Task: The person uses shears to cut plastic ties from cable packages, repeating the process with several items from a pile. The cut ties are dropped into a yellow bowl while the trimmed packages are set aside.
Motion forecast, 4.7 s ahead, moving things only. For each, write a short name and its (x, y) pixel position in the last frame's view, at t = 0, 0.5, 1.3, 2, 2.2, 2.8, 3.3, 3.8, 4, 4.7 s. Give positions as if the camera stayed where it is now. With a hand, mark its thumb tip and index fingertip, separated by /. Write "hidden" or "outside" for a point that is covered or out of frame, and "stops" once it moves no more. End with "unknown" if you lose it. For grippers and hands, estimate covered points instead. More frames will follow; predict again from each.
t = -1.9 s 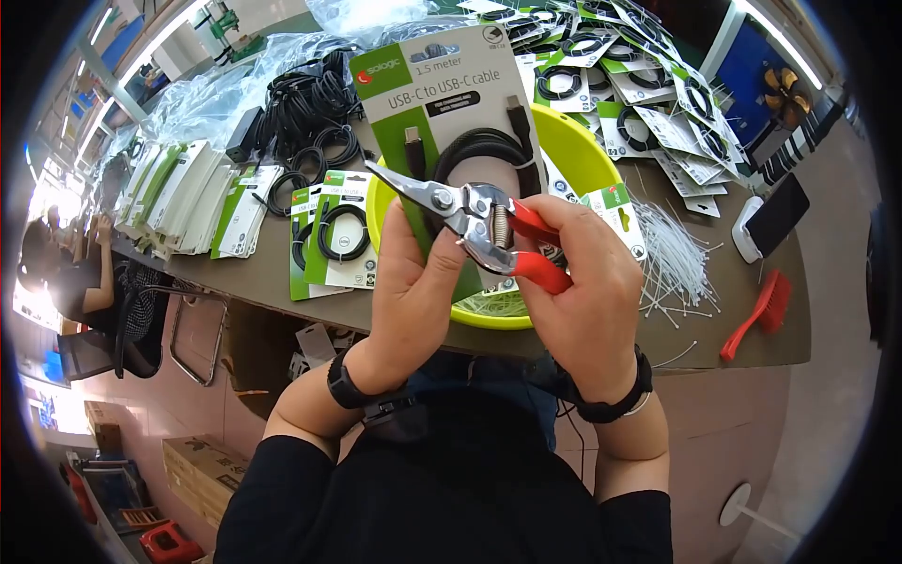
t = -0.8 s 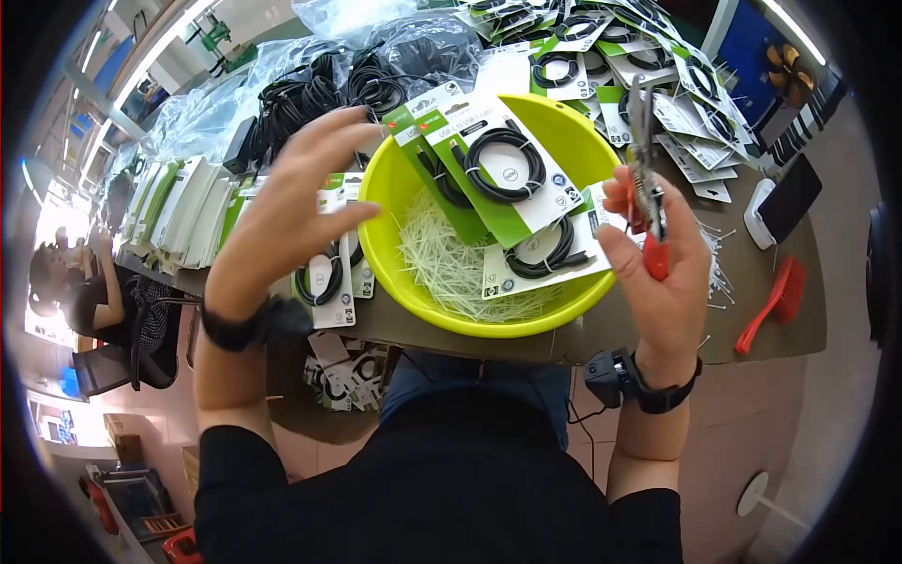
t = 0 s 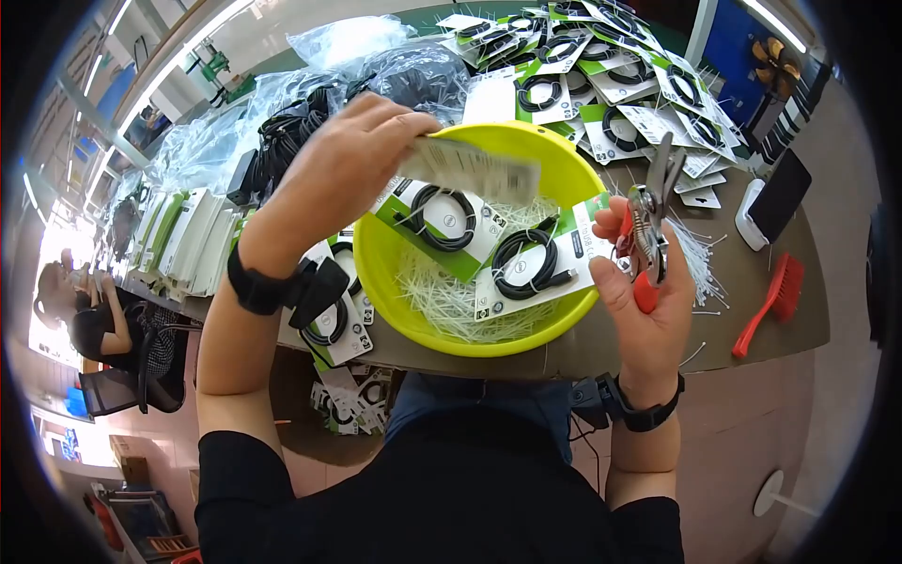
red-handled shears: (648, 228) (570, 256) (577, 228) (548, 226) (522, 251) (499, 261) (494, 256) (609, 152) (596, 183) (495, 281)
green-and-white USB-C cable package: (465, 166) (399, 240) (410, 262) (428, 276) (430, 279) (440, 283) (436, 282) (476, 290) (448, 238) (353, 191)
left hand: (405, 148)/(418, 120) (361, 214)/(381, 204) (372, 241)/(398, 228) (390, 277)/(416, 242) (402, 275)/(429, 241) (412, 278)/(438, 246) (410, 277)/(438, 246) (390, 272)/(408, 193) (373, 222)/(361, 149) (329, 203)/(340, 168)
right hand: (595, 264)/(625, 204) (612, 279)/(619, 217) (598, 265)/(595, 211) (585, 259)/(582, 203) (579, 255)/(567, 198) (566, 273)/(543, 217) (564, 262)/(538, 207) (600, 247)/(585, 193) (522, 249)/(516, 200) (543, 310)/(527, 249)

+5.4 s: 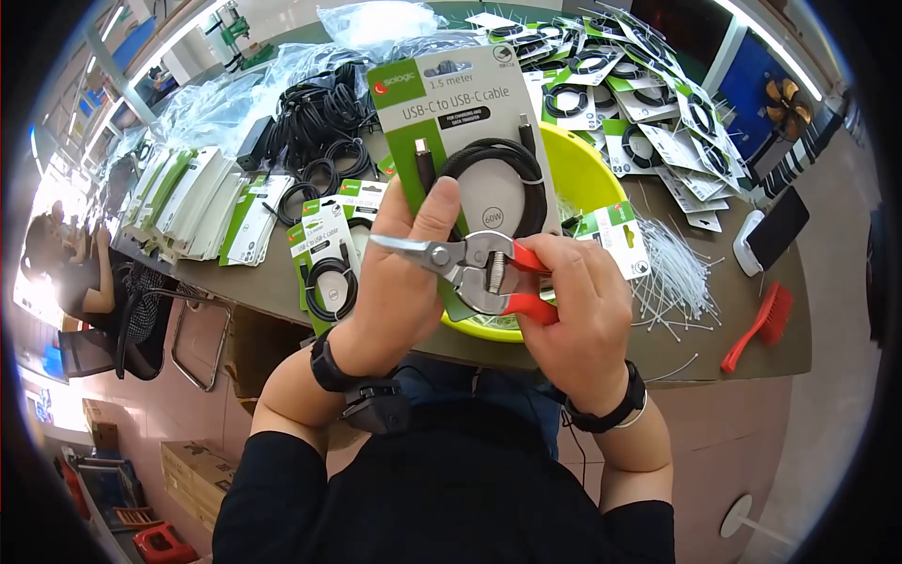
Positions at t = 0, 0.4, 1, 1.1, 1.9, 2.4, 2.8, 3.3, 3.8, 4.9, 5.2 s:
red-handled shears: (482, 271) (576, 226) (600, 224) (616, 229) (577, 259) (615, 221) (581, 222) (552, 240) (557, 236) (639, 198) (659, 204)
green-and-white USB-C cable package: (465, 169) (329, 245) (382, 264) stops
green-and-white USB-C cable package: (433, 164) (433, 164) (480, 180) (494, 139) (468, 222) (466, 225) (472, 235) (480, 248) (481, 240) (504, 178) (474, 176)
left hand: (446, 182)/(460, 159) (285, 201)/(289, 183) (443, 196)/(463, 181) (437, 166)/(451, 143) (427, 219)/(444, 191) (429, 230)/(442, 199) unknown
right hand: (533, 280)/(532, 241) (588, 267)/(595, 215) (584, 258)/(611, 209) (588, 263)/(614, 211) (621, 279)/(622, 224) (623, 266)/(628, 210) (626, 246)/(629, 193) (605, 252)/(599, 198) (591, 259)/(593, 209) (657, 178)/(622, 168) (695, 205)/(653, 179)

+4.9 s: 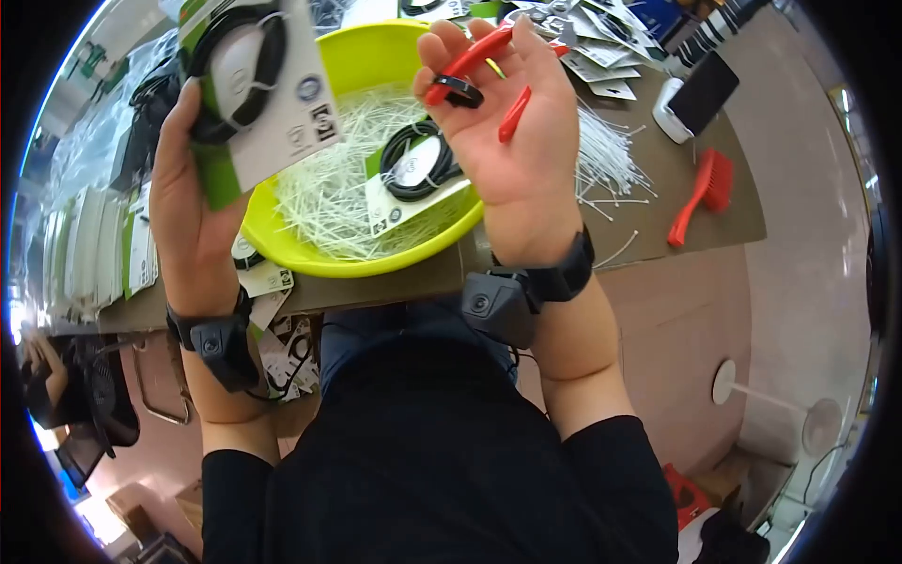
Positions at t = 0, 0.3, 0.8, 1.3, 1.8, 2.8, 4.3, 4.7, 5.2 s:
red-handled shears: (507, 56) (540, 61) (582, 43) (660, 64) (382, 174) (295, 167) (674, 7) (456, 104) (432, 116)
green-and-white USB-C cable package: (257, 78) (248, 91) (441, 186) (403, 170) (255, 140) (278, 108) (190, 195) stops
green-and-white USB-C cable package: (420, 162) (420, 162) (420, 162) (420, 162) (420, 162) hidden (439, 82) (243, 89) (265, 113)
left hand: (189, 102)/(234, 66) (192, 138)/(223, 96) (390, 213)/(442, 195) (329, 206)/(396, 163) (195, 179)/(225, 145) (224, 147)/(263, 130) (348, 117)/(333, 62) (209, 92)/(317, 92) (212, 105)/(334, 103)
right hand: (525, 26)/(477, 29) (591, 54)/(524, 32) (630, 61)/(577, 10) (722, 86)/(657, 16) (433, 219)/(415, 108) (353, 194)/(307, 134) (580, 40)/(588, 12) (489, 136)/(503, 54) (490, 149)/(487, 77)

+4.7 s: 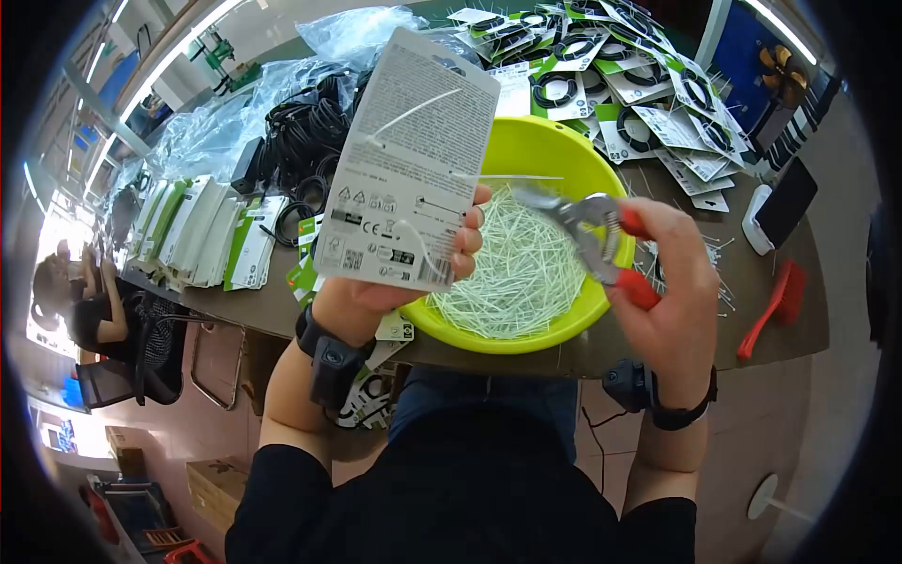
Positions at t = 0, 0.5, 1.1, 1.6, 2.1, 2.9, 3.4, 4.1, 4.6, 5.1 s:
red-handled shears: (595, 235) (571, 235) (553, 215) (527, 218) (526, 259) (554, 259) (542, 250) (483, 247) (538, 278) (330, 331)
green-and-white USB-C cable package: (386, 307) (386, 307) (386, 307) (386, 307) (386, 307) (386, 307) (386, 307) (386, 307) (386, 307) (284, 284)
green-and-white USB-C cable package: (409, 162) (424, 191) (451, 200) (463, 210) (426, 196) (421, 159) (415, 140) (457, 171) (337, 233) (323, 227)
left hand: (388, 163)/(481, 192) (391, 177)/(494, 205) (404, 185)/(514, 217) (408, 184)/(520, 219) (407, 193)/(480, 189) (394, 190)/(412, 160) (404, 210)/(397, 168) (429, 236)/(435, 202) (273, 252)/(265, 243) (296, 245)/(323, 261)
right hand: (613, 264)/(635, 201) (609, 269)/(618, 212) (607, 249)/(606, 181) (583, 251)/(575, 182) (582, 271)/(571, 215) (603, 280)/(606, 228) (596, 274)/(595, 217) (522, 276)/(511, 227) (482, 328)/(492, 272) (357, 338)/(327, 308)

